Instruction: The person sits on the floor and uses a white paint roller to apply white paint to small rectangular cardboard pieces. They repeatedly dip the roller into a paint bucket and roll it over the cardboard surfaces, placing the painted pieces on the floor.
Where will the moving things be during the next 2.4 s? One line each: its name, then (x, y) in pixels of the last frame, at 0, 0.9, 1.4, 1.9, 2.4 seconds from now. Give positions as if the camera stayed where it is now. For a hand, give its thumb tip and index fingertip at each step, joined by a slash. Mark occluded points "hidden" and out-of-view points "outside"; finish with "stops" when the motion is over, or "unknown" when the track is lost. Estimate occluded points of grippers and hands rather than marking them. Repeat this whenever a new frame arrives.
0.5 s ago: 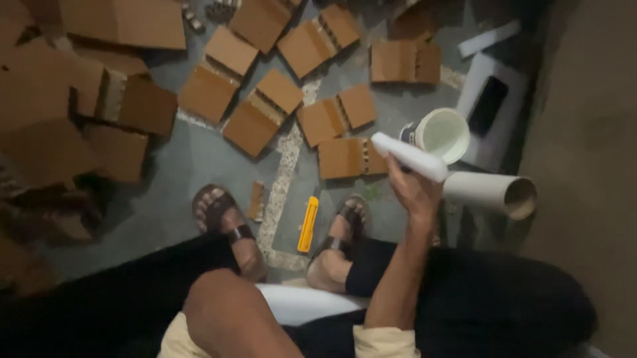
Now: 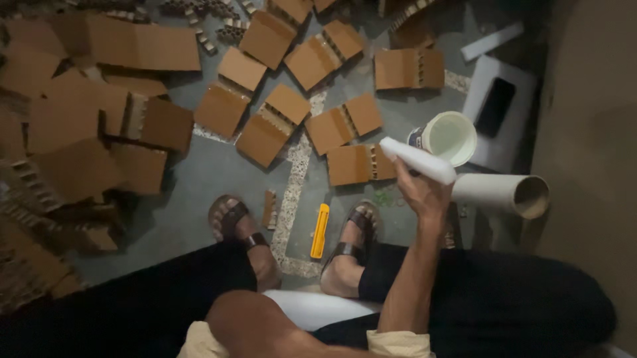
white foam strip applicator: (418, 160) (429, 147) (451, 140) (421, 159) (434, 164)
left hand: (406, 306)/(424, 284) (418, 277)/(426, 253) (281, 106)/(269, 88) (270, 128)/(238, 103) (289, 143)/(251, 106)
right hand: (395, 158)/(405, 149) (414, 142)/(422, 128) (458, 155)/(481, 131) (423, 160)/(428, 157) (422, 171)/(431, 175)

